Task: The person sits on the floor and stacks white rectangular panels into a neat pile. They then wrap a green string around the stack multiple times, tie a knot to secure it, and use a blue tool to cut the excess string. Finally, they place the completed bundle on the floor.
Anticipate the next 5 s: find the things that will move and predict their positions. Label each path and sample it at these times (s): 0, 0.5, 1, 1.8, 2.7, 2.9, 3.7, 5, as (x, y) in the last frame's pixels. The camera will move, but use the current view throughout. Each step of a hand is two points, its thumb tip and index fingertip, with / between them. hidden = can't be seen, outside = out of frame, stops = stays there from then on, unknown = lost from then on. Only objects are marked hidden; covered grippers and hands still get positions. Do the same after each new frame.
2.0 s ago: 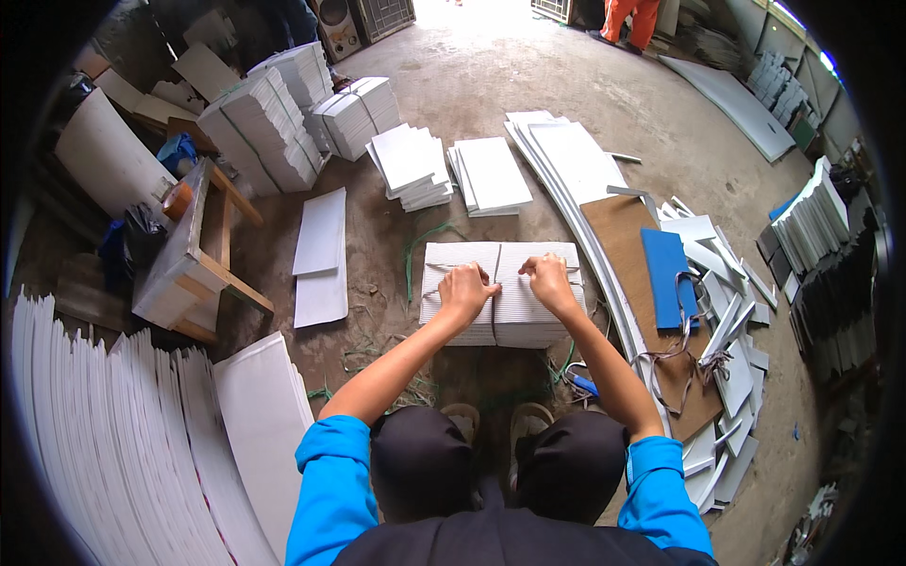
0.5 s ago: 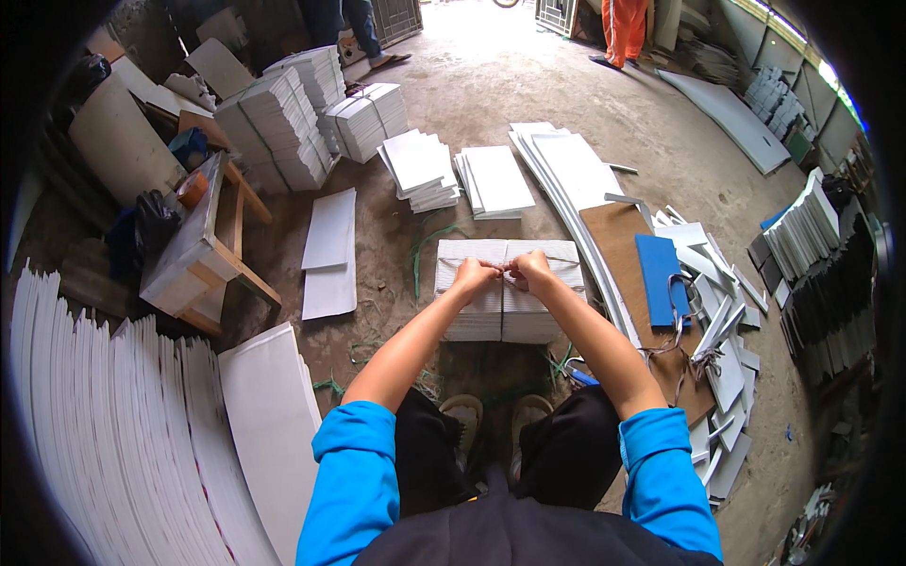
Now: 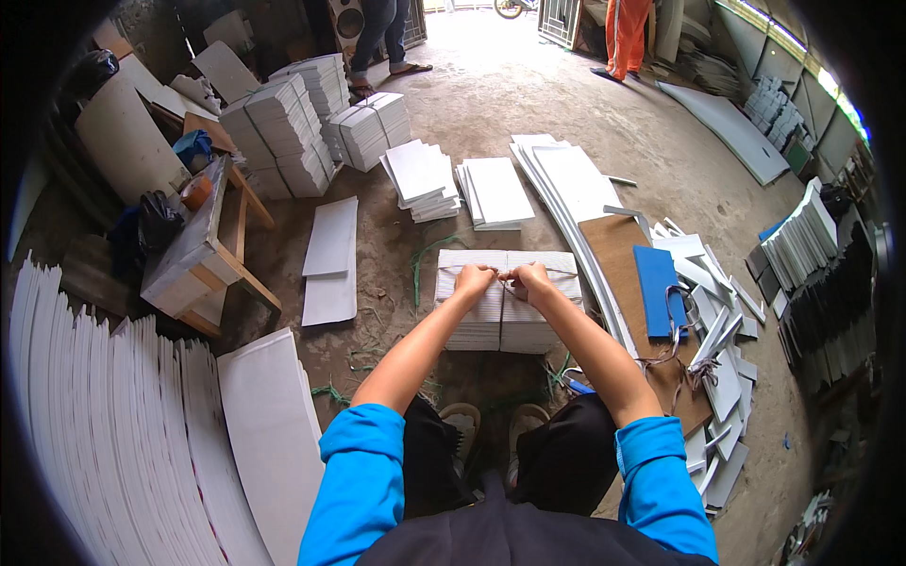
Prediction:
left hand: (499, 275)/(495, 274) (502, 273)/(496, 277) (477, 246)/(476, 248) (472, 265)/(476, 261) (483, 267)/(490, 267) (480, 255)/(485, 255) (512, 279)/(511, 272) (516, 293)/(507, 280)
right hand: (514, 273)/(508, 276) (515, 281)/(511, 283) (520, 275)/(522, 270) (617, 202)/(615, 201) (513, 291)/(522, 270) (518, 279)/(521, 267) (511, 281)/(516, 289) (523, 282)/(536, 267)

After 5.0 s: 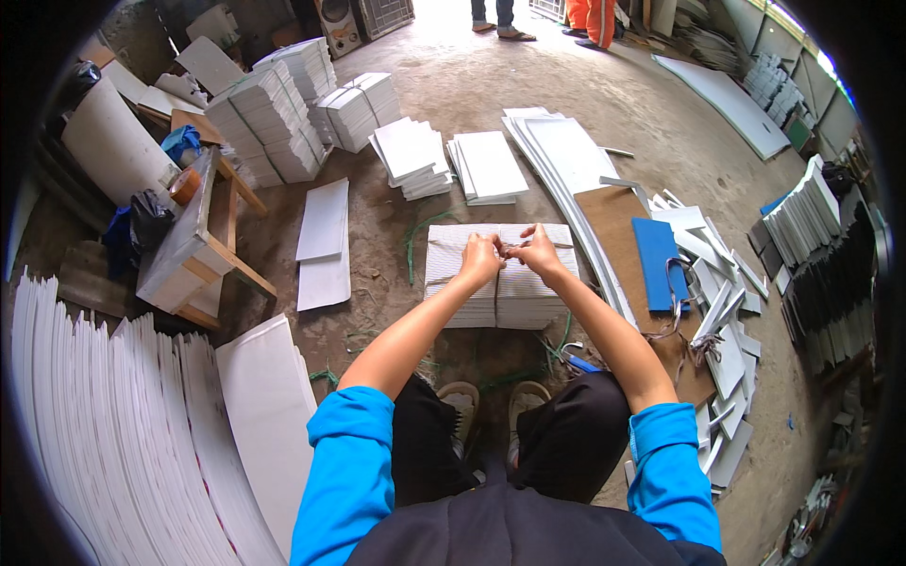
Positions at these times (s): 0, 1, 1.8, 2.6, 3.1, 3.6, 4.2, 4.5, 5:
left hand: (501, 264)/(491, 251) (495, 236)/(488, 248) (512, 253)/(508, 248) (390, 115)/(392, 139) (461, 226)/(448, 214) (495, 274)/(487, 261) (501, 241)/(498, 246) (503, 235)/(500, 238) (500, 239)/(497, 230)
right hand: (508, 252)/(521, 235) (512, 252)/(512, 243) (527, 212)/(529, 231) (525, 238)/(528, 239) (524, 245)/(527, 254) (525, 232)/(529, 240) (506, 240)/(509, 248) (506, 242)/(512, 241) (509, 240)/(517, 239)

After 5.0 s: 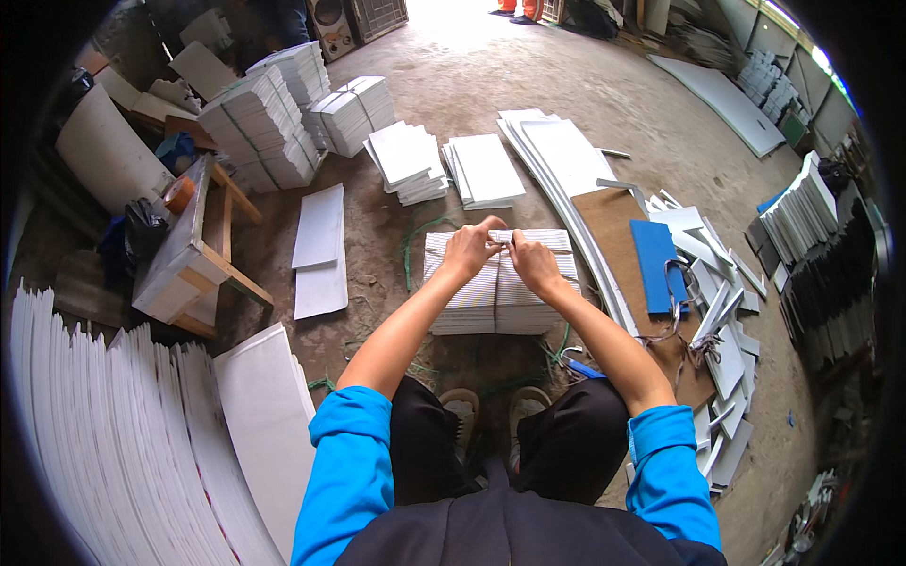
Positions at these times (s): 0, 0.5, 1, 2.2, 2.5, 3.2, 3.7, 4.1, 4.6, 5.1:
left hand: (499, 245)/(495, 234) (497, 238)/(488, 232) (498, 241)/(496, 232) (497, 238)/(500, 231) (501, 236)/(498, 230) (502, 241)/(492, 236) (464, 249)/(445, 257) (485, 246)/(470, 258) (476, 262)/(459, 259) (468, 239)/(461, 242)
right hand: (507, 244)/(516, 244) (511, 241)/(518, 246) (507, 241)/(510, 228) (570, 224)/(573, 209) (646, 227)/(655, 224) (524, 237)/(521, 246) (545, 231)/(550, 255) (534, 253)/(542, 273) (538, 265)/(547, 282) (537, 275)/(545, 288)

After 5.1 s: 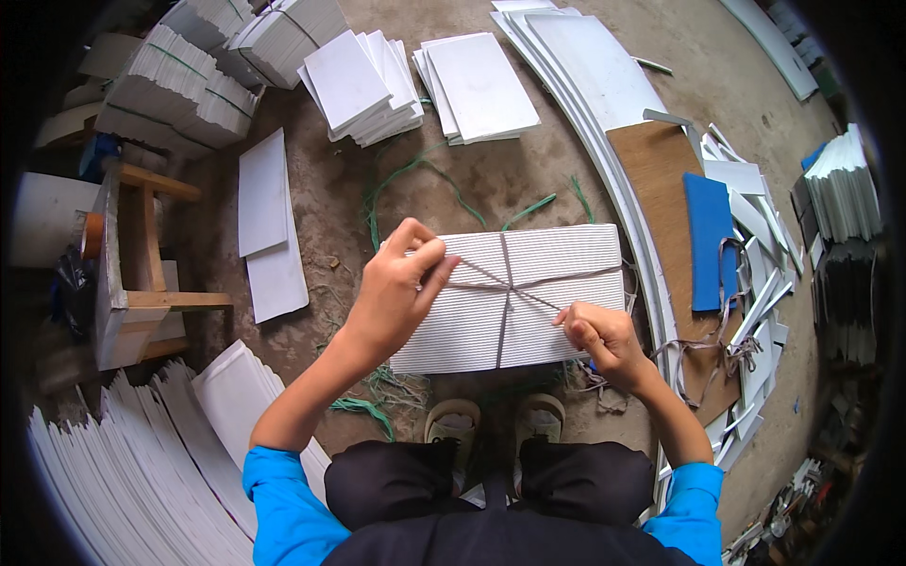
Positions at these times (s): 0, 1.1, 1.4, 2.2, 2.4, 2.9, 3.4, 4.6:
grey-brown string: (511, 287) (506, 296) (511, 285) (508, 271) (510, 253) (508, 287) stops
left hand: (455, 263)/(442, 267) (492, 281)/(492, 277) (501, 277)/(496, 262) (483, 248)/(478, 241) (500, 249)/(492, 241) (483, 256)/(476, 264) (512, 282)/(484, 287) (458, 249)/(439, 262)
right hand: (571, 325)/(579, 338) (523, 288)/(513, 273) (518, 269)/(520, 242) (739, 264)/(710, 247) (673, 299)/(682, 305) (557, 268)/(545, 284) (528, 271)/(539, 289) (575, 281)/(585, 298)

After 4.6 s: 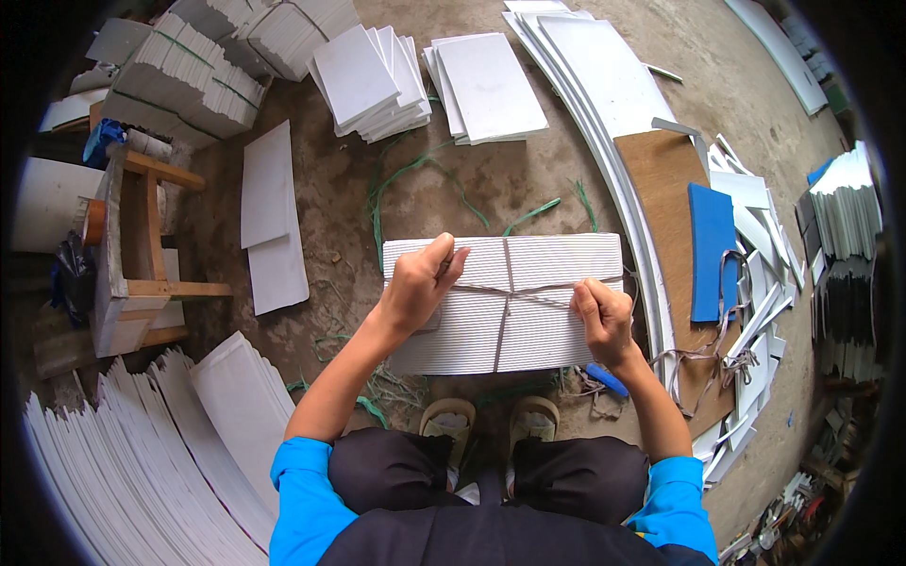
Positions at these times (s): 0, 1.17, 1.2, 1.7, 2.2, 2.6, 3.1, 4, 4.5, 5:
blue utility knife: (606, 379) (606, 379) (606, 379) (606, 379) (600, 376) (623, 372) (718, 338) (544, 287) (536, 335) (506, 350)
left hand: (462, 253)/(443, 264) (697, 385)/(673, 359) (710, 394)/(689, 364) (686, 369)/(679, 350) (592, 373)/(601, 360) (608, 374)/(622, 358) (668, 346)/(692, 329) (499, 266)/(504, 285) (489, 263)/(495, 275) (468, 288)/(465, 289)
right hand: (577, 290)/(586, 308) (662, 338)/(663, 317) (677, 346)/(679, 323) (698, 377)/(699, 372) (604, 380)/(611, 368) (617, 380)/(629, 359) (700, 330)/(705, 323) (527, 293)/(544, 284) (513, 313)/(521, 325) (509, 333)/(507, 336)

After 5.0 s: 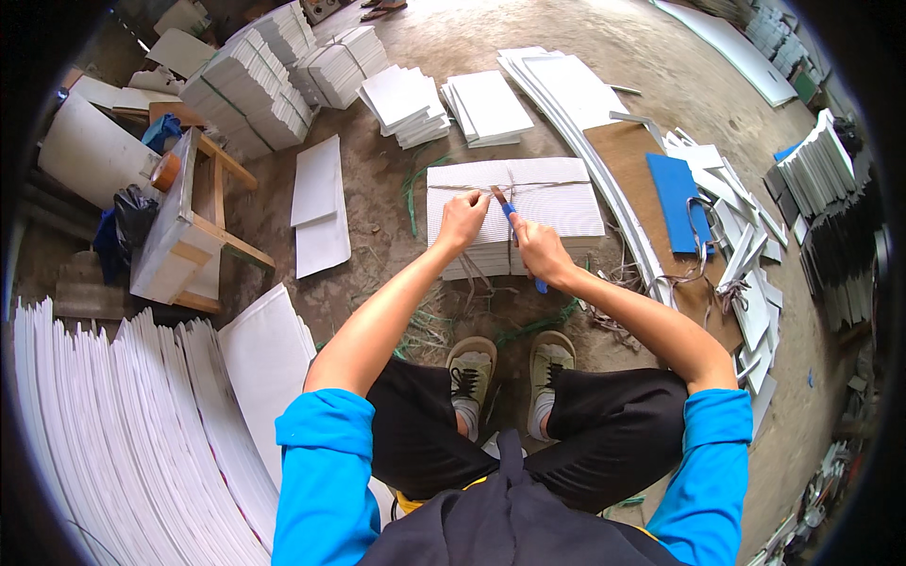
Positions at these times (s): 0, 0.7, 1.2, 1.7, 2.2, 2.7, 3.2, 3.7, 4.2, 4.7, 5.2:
stack of white panels: (514, 212) (514, 212) (514, 212) (514, 212) (514, 212) (514, 212) (514, 212) (514, 212) (511, 220) (547, 96) hidden
grey-brown string: (510, 188) (508, 188) (510, 189) (515, 188) (515, 188) (515, 188) (515, 188) (511, 188) (506, 191) (540, 38) hidden
blue utility knife: (515, 224) (509, 224) (502, 238) (590, 225) (651, 291) (614, 294) (617, 307) stops
left hand: (485, 195)/(483, 206) (482, 197)/(482, 207) (467, 191)/(473, 203) (572, 186)/(575, 186) (621, 277)/(609, 258) (595, 298)/(587, 280) (615, 236)/(619, 229) (491, 194)/(486, 183) (495, 187)/(476, 180) (508, 45)/(489, 26) unknown
right hand: (516, 215)/(516, 238) (506, 215)/(511, 239) (498, 227)/(504, 252) (573, 222)/(575, 221) (639, 291)/(639, 279) (619, 308)/(619, 298) (634, 239)/(636, 220) (524, 195)/(522, 176) (524, 212)/(507, 195) (539, 55)/(550, 72) unknown

